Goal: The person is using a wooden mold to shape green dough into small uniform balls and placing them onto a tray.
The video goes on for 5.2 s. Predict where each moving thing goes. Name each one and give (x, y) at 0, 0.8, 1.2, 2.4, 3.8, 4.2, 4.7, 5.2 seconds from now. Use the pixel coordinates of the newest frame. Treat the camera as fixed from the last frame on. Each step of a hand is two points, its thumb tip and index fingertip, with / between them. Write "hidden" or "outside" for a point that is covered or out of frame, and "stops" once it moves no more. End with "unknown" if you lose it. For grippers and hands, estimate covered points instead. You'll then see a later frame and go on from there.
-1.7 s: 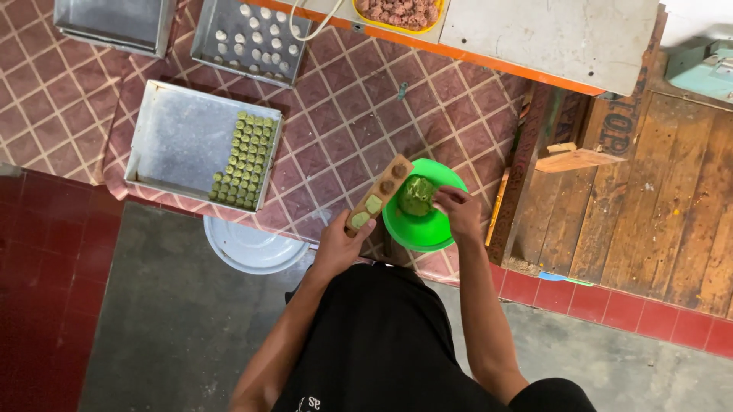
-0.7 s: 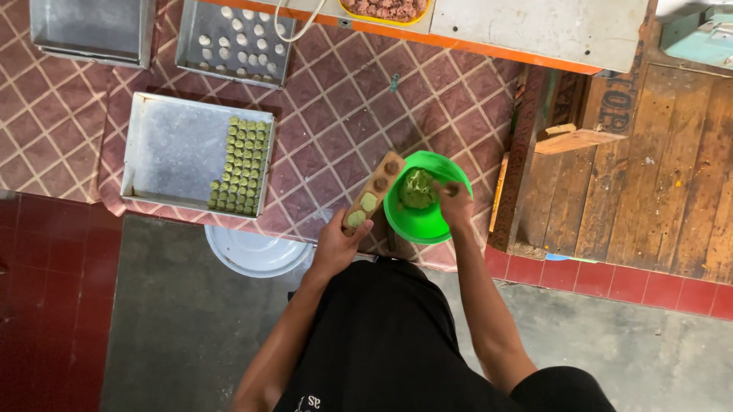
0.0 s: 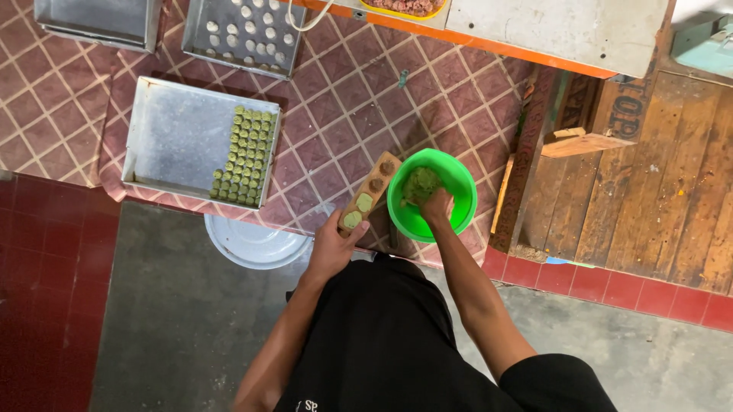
wooden mold with four holes: (370, 193) (378, 199) (373, 200) (388, 199) (389, 196) (390, 195) stops
left hand: (368, 222)/(356, 218) (373, 227)/(360, 221) (367, 228)/(353, 223) (381, 228)/(368, 218) (386, 232)/(369, 218) stops
right hand: (412, 199)/(431, 193) (419, 193)/(430, 186) (421, 194)/(432, 195) (409, 197)/(410, 180) (409, 186)/(399, 172) (412, 190)/(402, 175) (411, 189)/(410, 171) (408, 185)/(408, 172)

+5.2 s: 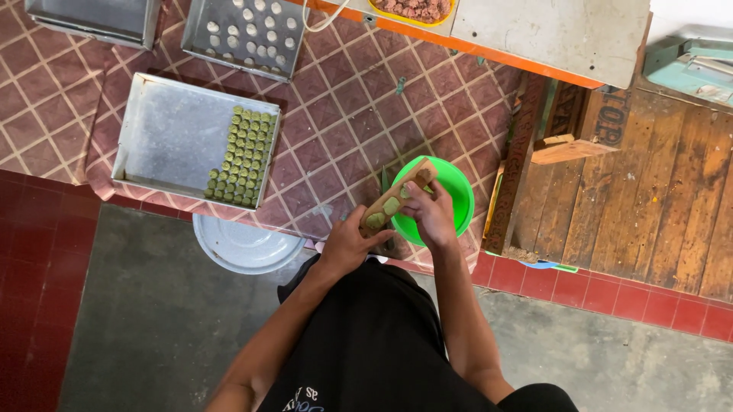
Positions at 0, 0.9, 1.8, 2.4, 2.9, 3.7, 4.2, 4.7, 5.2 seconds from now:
wooden mold with four holes: (399, 198) (397, 196) (380, 191) (379, 190) (386, 191) (387, 187) (383, 189) (390, 194) (403, 199)
left hand: (394, 233)/(371, 222) (395, 236)/(368, 219) (382, 231)/(370, 213) (382, 225)/(372, 214) (389, 225)/(377, 215) (388, 221)/(376, 209) (382, 223)/(375, 209) (389, 230)/(381, 221) (403, 235)/(393, 221)
right hand: (411, 185)/(411, 174) (399, 188)/(409, 171) (418, 199)/(443, 181) (414, 209)/(425, 198) (413, 208)/(423, 208) (421, 214)/(429, 213) (422, 213)/(429, 216) (427, 215)/(428, 221) (419, 213)/(425, 213)

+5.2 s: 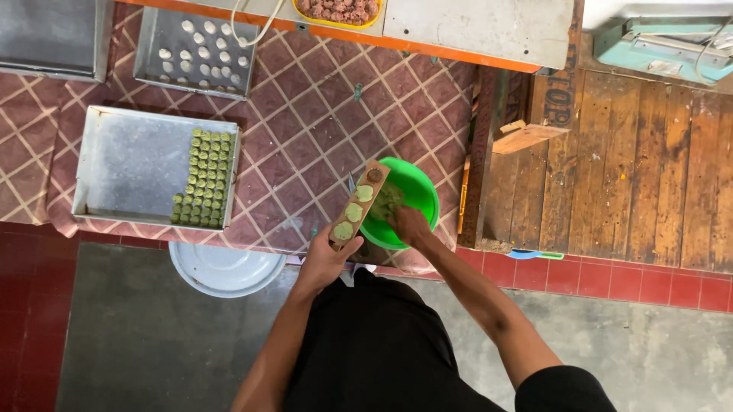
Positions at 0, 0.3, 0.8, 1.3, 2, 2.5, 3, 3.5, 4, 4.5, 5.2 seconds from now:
wooden mold with four holes: (359, 204) (366, 205) (368, 204) (371, 208) (364, 213) (371, 216) (366, 221) (364, 223) (368, 226) (363, 225) (329, 236)
left hand: (361, 239)/(352, 226) (366, 241)/(359, 221) (364, 238)/(356, 225) (362, 239)/(350, 231) (356, 245)/(344, 234) (365, 251)/(348, 235) (356, 257)/(345, 242) (351, 255)/(337, 240) (355, 260)/(341, 243) (352, 259)/(343, 243) (323, 268)/(314, 254)
right hand: (388, 217)/(395, 216) (392, 205)/(399, 201) (403, 205)/(394, 202) (410, 200)/(407, 188) (387, 198)/(395, 183) (393, 200)/(394, 188) (395, 200)/(387, 191) (398, 184)/(386, 195) (397, 175)/(391, 198) (380, 209)/(378, 192) (348, 204)/(340, 199)

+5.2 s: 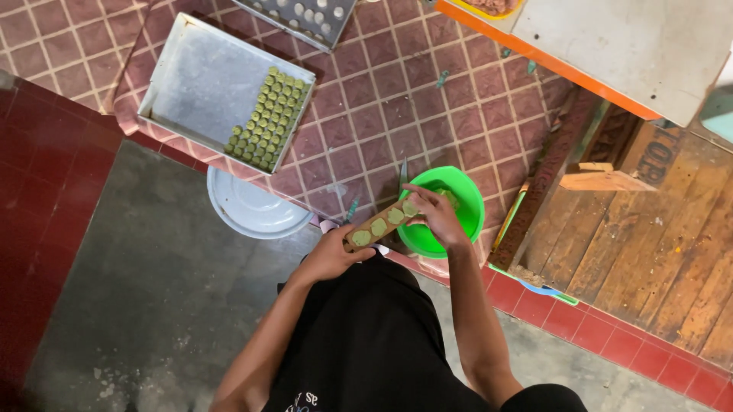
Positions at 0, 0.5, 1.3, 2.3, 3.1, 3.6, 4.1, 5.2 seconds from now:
wooden mold with four holes: (385, 222) (349, 187) (334, 185) (337, 182) (338, 184) stops
kitchen knife: (402, 191) (402, 191) (402, 205) (330, 200) (332, 198) (333, 196) (332, 193) (353, 188)
left hand: (374, 253)/(364, 234) (326, 206)/(324, 217) (320, 204)/(325, 205) (324, 199)/(328, 208) (326, 200)/(327, 212) (325, 201)/(326, 212) (321, 201)/(329, 206) (323, 204)/(326, 214)
right hand: (412, 195)/(402, 187) (388, 186)/(384, 180) (375, 216)/(393, 203) (338, 207)/(346, 213) (336, 205)/(347, 210) (338, 202)/(349, 209) (338, 199)/(347, 208) (353, 190)/(363, 200)

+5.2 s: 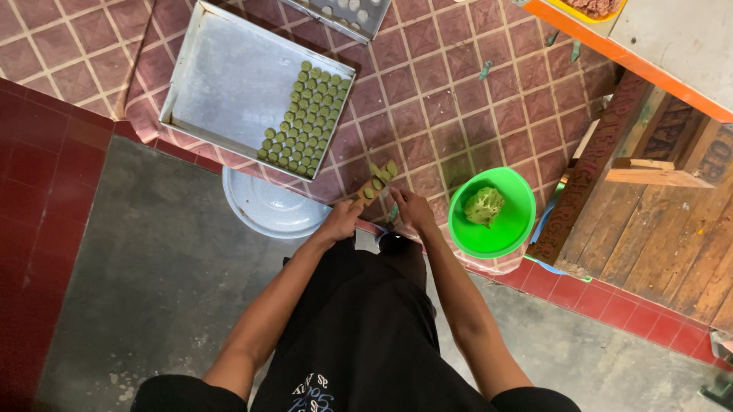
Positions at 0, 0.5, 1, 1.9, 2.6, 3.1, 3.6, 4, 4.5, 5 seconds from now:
wooden mold with four holes: (374, 187) (375, 187) (375, 188) (377, 182) (358, 182) (355, 183) (357, 184) (369, 184) (376, 182) (400, 158)
kitchen knife: (387, 184) (388, 184) (397, 181) (417, 175) (437, 164) stops
flat green dough scrap: (376, 168) (376, 149) (376, 149) (376, 149) (376, 149) (372, 140) (423, 144) (485, 212) (468, 213) (468, 213)
left hand: (362, 205)/(362, 213) (362, 205)/(363, 213) (362, 206)/(363, 214) (354, 204)/(354, 216) (335, 206)/(338, 213) (332, 208)/(336, 215) (334, 209)/(337, 217) (346, 208)/(347, 214) (358, 201)/(356, 219) (375, 193)/(380, 206)
right hand: (392, 189)/(397, 196) (394, 186)/(398, 192) (399, 181)/(403, 192) (423, 177)/(409, 186) (382, 150)/(417, 138) (371, 139)/(375, 124) (417, 150)/(422, 144) (484, 208)/(490, 203) (424, 212)/(409, 211) (398, 175)/(398, 160)

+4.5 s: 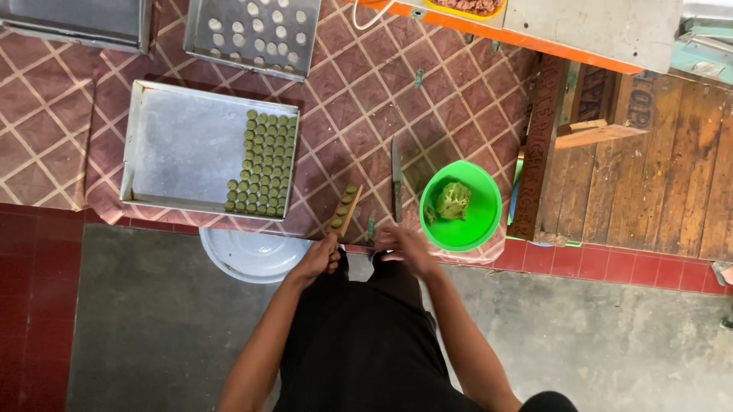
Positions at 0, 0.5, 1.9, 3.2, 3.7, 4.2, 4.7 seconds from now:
wooden mold with four holes: (345, 212) (362, 184) (376, 163) (378, 167) (379, 165) (396, 166) (392, 164)
left hand: (333, 234)/(335, 251) (346, 222)/(356, 233) (343, 219)/(347, 237) (344, 221)/(348, 234) (346, 222)/(351, 234) (346, 223)/(349, 238) (345, 226)/(349, 245)
right hand: (396, 227)/(383, 230) (365, 200)/(362, 186) (380, 181)/(383, 169) (381, 187)/(387, 176) (381, 183)/(388, 170) (415, 183)/(403, 187) (389, 203)/(402, 190)

